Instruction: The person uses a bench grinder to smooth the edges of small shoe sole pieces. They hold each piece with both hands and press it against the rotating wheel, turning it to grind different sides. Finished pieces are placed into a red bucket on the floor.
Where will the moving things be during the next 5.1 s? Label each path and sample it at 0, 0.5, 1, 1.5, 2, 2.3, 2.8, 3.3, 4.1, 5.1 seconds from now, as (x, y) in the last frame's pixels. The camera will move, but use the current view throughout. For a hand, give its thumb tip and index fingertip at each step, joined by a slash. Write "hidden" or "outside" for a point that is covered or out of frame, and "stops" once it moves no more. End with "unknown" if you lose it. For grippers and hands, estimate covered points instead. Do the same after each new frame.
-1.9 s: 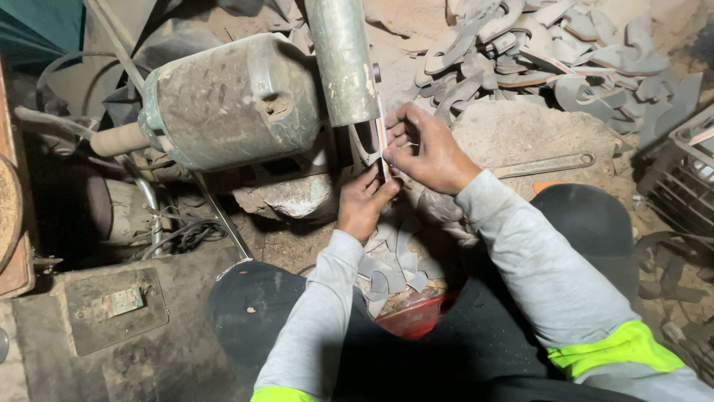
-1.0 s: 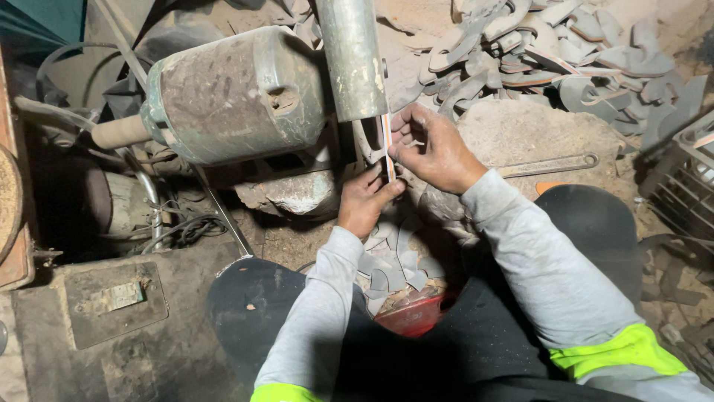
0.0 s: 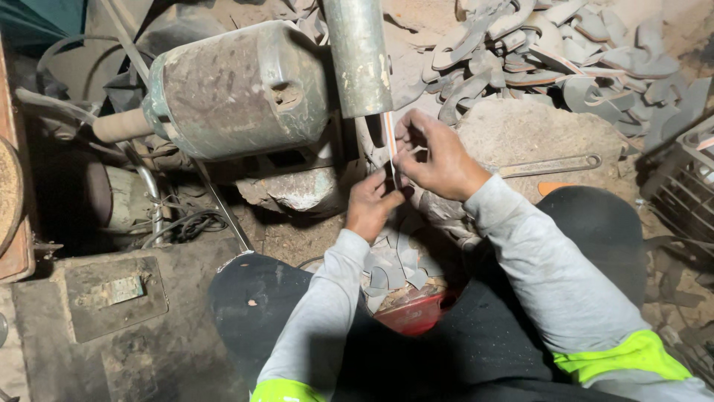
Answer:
grey curved layered sole piece: (390, 145) (407, 148) (393, 137) (392, 138) (411, 165) (403, 149) (408, 129) (393, 143) (393, 143) (394, 150)
left hand: (405, 196)/(403, 168) (410, 192)/(392, 160) (404, 169)/(397, 148) (402, 167)/(399, 150) (402, 207)/(385, 177) (405, 194)/(405, 167) (418, 180)/(399, 147) (402, 170)/(405, 158) (401, 171)/(401, 146) (404, 179)/(400, 152)
right hand: (399, 157)/(403, 141) (418, 163)/(421, 145) (397, 137)/(397, 108) (393, 130)/(397, 106) (423, 176)/(408, 150) (430, 150)/(429, 130) (419, 144)/(418, 113) (396, 128)/(399, 109) (397, 129)/(401, 112) (395, 136)/(400, 119)

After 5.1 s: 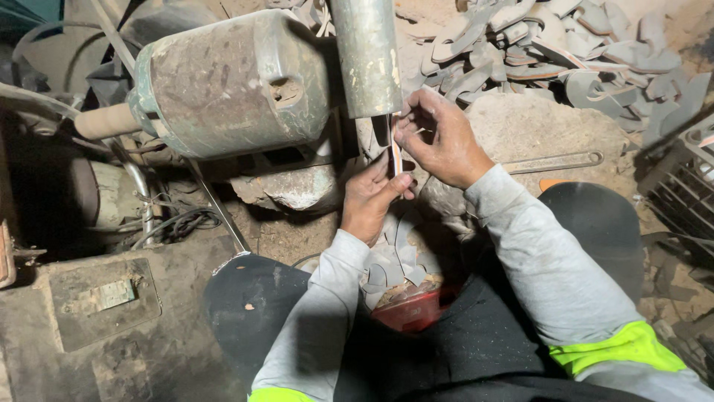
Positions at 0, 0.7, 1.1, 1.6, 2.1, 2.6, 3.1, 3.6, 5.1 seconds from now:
grey curved layered sole piece: (396, 147) (398, 147) (398, 168) (397, 149) (407, 143) (397, 141) (396, 146) (391, 205) (397, 122)
left hand: (407, 177)/(402, 149) (407, 186)/(403, 159) (412, 209)/(409, 185) (409, 193)/(405, 167) (415, 190)/(392, 156) (408, 170)/(404, 137) (409, 191)/(403, 161) (356, 222)/(350, 202) (410, 170)/(401, 145)
right hand: (398, 133)/(404, 115) (403, 142)/(406, 126) (401, 168)/(406, 154) (402, 146)/(411, 130) (415, 155)/(411, 133) (404, 133)/(407, 114) (402, 150)/(405, 140) (433, 220)/(419, 203) (408, 151)/(405, 125)

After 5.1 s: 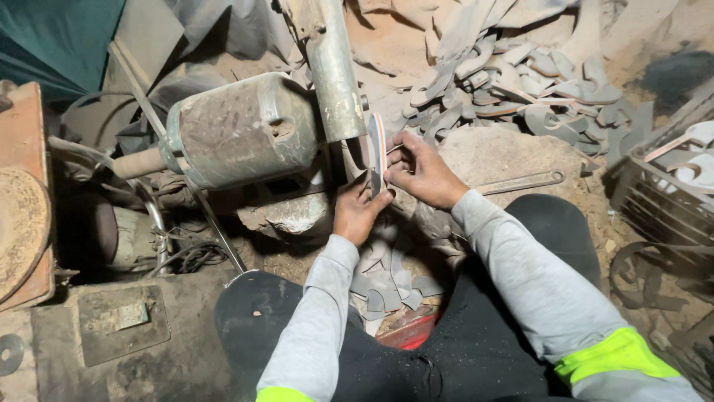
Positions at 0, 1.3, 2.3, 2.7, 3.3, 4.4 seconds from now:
grey curved layered sole piece: (377, 153) (377, 211) (374, 170) (380, 217) outside hidden
grey curved layered sole piece: hidden hidden hidden hidden (382, 242) (403, 144)
left hand: (392, 193)/(384, 173) (370, 245)/(366, 210) (390, 214)/(382, 178) (354, 252)/(364, 221) outside (408, 207)/(401, 196)
right hand: (387, 175)/(383, 154) (404, 229)/(387, 213) (381, 177)/(378, 151) (401, 220)/(388, 198) (401, 264)/(395, 257) (393, 143)/(400, 121)

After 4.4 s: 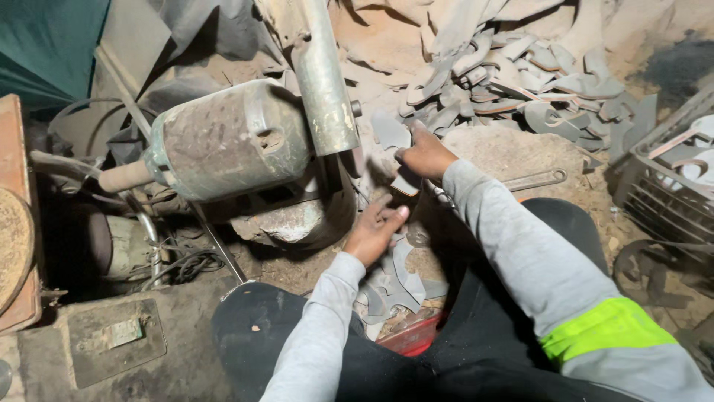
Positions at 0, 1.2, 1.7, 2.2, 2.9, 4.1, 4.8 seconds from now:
grey curved layered sole piece: (399, 147) (385, 168) (390, 184) (382, 166) (392, 168) (385, 173) (389, 185)
left hand: (406, 213)/(398, 200) (376, 199)/(386, 204) (383, 222)/(387, 226) (371, 201)/(382, 205) (440, 203)/(440, 215) (374, 206)/(368, 198) (419, 208)/(425, 207)
right hand: (389, 147)/(396, 124) (376, 141)/(378, 136) (387, 165)/(394, 166) (374, 138)/(383, 139) (389, 160)/(391, 156) (393, 166)/(386, 156) (382, 156)/(385, 150)

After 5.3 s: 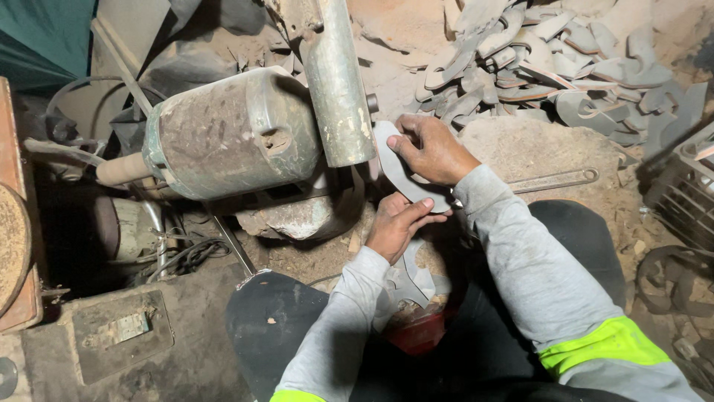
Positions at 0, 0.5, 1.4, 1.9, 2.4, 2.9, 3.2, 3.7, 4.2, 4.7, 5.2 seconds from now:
grey curved layered sole piece: (400, 176) (401, 173) (396, 160) (398, 174) (401, 199) (415, 157) (422, 163) (414, 159) (417, 178) (430, 172) (413, 160)
left hand: (428, 202)/(440, 200) (423, 197)/(437, 194) (419, 182)/(433, 181) (423, 199)/(437, 197) (397, 218)/(395, 211) (425, 212)/(411, 194) (443, 199)/(445, 191) (448, 191)/(454, 193) (451, 206)/(451, 201) (446, 202)/(426, 187) (447, 193)/(451, 197)
right hand: (390, 141)/(399, 139) (388, 135)/(402, 135) (389, 134)/(391, 120) (386, 145)/(392, 126) (426, 176)/(426, 139) (418, 164)/(417, 156) (412, 146)/(407, 145) (392, 138)/(396, 134) (397, 163)/(401, 161) (414, 141)/(417, 133) (389, 134)/(396, 133)

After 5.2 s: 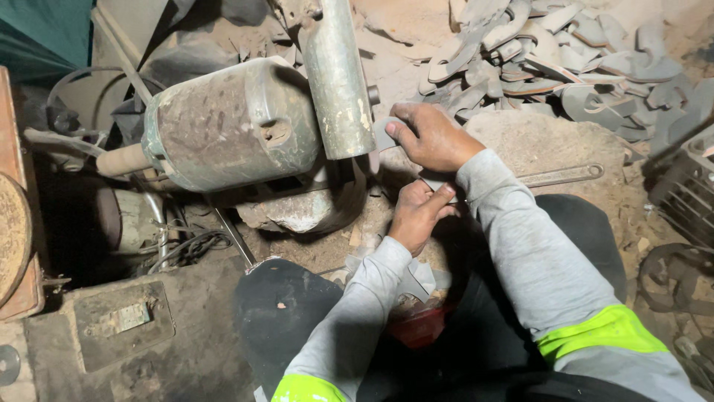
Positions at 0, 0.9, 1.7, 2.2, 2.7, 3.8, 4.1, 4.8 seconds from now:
grey curved layered sole piece: (415, 154) (414, 154) (430, 163) (409, 150) (454, 107) (393, 142) (390, 139) (389, 138)
left hand: (449, 187)/(453, 191) (453, 192)/(458, 193) (450, 200)/(429, 177) (473, 167)/(473, 154) (483, 97)/(502, 86) (430, 184)/(435, 186) (416, 182)/(416, 191) (414, 179)/(411, 190)
right hand: (390, 127)/(398, 126) (392, 132)/(398, 132) (413, 137)/(426, 124) (405, 138)/(416, 144) (397, 133)/(408, 128) (397, 140)/(408, 134) (390, 132)/(402, 126) (388, 129)/(400, 125)

